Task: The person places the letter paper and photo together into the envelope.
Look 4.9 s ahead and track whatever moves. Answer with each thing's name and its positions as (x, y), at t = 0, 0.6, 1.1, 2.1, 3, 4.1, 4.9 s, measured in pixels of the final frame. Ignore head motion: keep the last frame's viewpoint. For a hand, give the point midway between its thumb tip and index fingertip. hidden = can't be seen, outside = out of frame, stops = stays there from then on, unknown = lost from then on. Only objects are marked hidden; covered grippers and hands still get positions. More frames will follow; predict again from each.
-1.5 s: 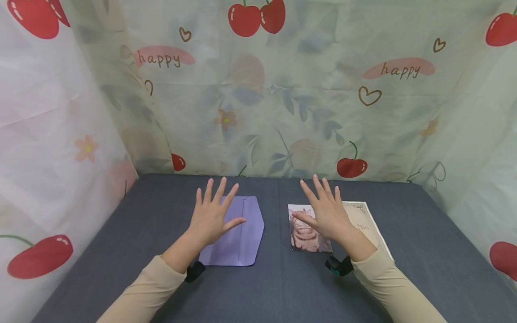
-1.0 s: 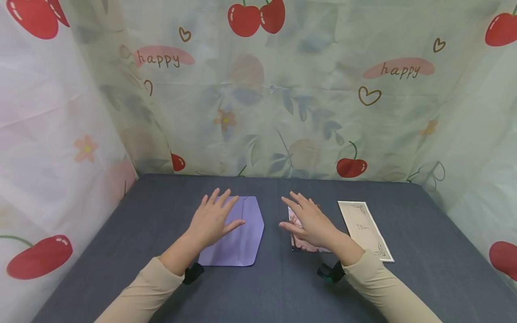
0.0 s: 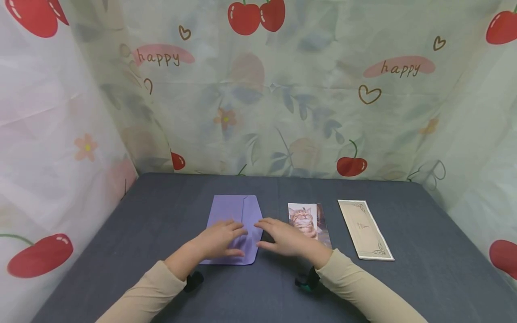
left hand: (245, 241) (247, 246) (245, 248) (238, 251) stops

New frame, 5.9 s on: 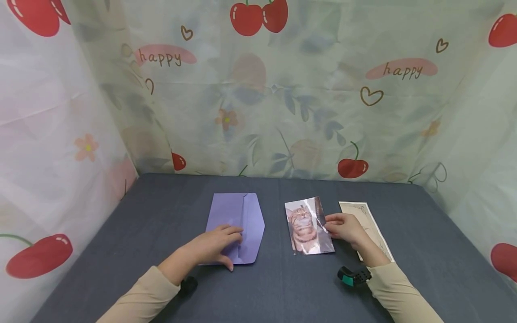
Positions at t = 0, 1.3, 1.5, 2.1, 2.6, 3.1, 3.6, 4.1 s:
cat photo: (309, 225) (300, 217) (299, 216) (289, 217) (283, 218) (278, 220) (271, 222) (266, 223)
right hand: (323, 221) (317, 209) (315, 208) (306, 209) (300, 209) (294, 211) (287, 213) (282, 214)

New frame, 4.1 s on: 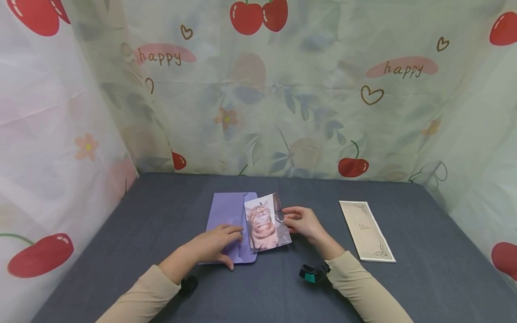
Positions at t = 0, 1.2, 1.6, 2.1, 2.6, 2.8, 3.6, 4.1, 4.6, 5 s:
cat photo: (267, 223) (255, 223) (249, 223) (246, 223) stops
right hand: (282, 214) (271, 214) (266, 214) (262, 215) (258, 216) (255, 217) (251, 218) (248, 219) stops

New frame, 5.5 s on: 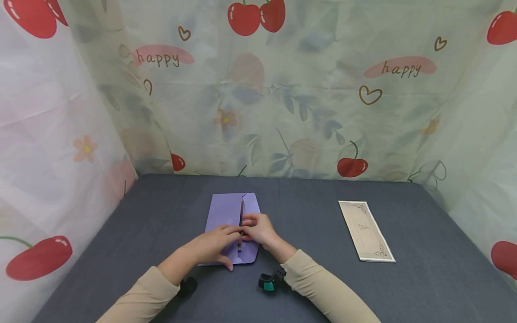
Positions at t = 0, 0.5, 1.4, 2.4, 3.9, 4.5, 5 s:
right hand: (243, 221) (244, 221) (257, 221) (318, 210) (369, 221) (369, 222) (371, 217)

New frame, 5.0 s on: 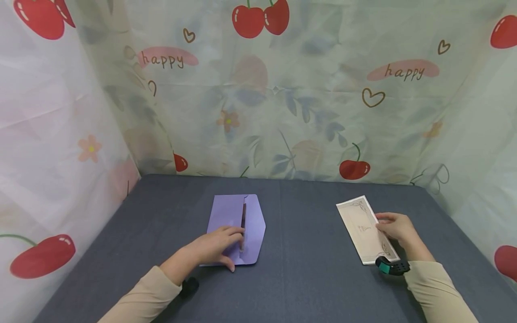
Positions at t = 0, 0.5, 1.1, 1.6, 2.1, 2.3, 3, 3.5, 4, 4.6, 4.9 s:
folded cream letter paper: (365, 230) (359, 223) (353, 219) (347, 218) (338, 218) (335, 218) (322, 218) (314, 218) (307, 221) (297, 222) (293, 223)
right hand: (373, 220) (365, 210) (360, 206) (354, 204) (345, 204) (342, 204) (330, 204) (322, 205) (315, 206) (305, 209) (302, 209)

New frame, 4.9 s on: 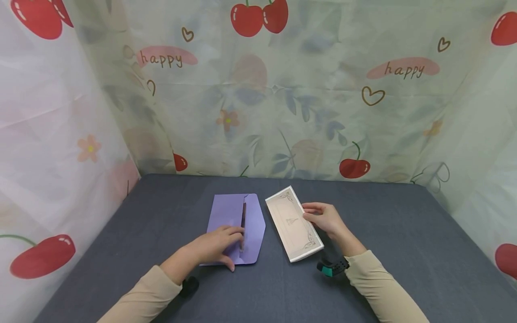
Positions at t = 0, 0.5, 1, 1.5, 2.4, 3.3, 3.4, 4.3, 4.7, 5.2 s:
folded cream letter paper: (293, 223) (287, 225) (280, 226) (274, 226) (267, 224) (260, 223) (258, 223) (251, 226) (249, 227) (245, 228)
right hand: (301, 208) (295, 211) (289, 211) (283, 211) (275, 210) (268, 211) (267, 212) (262, 215) stops

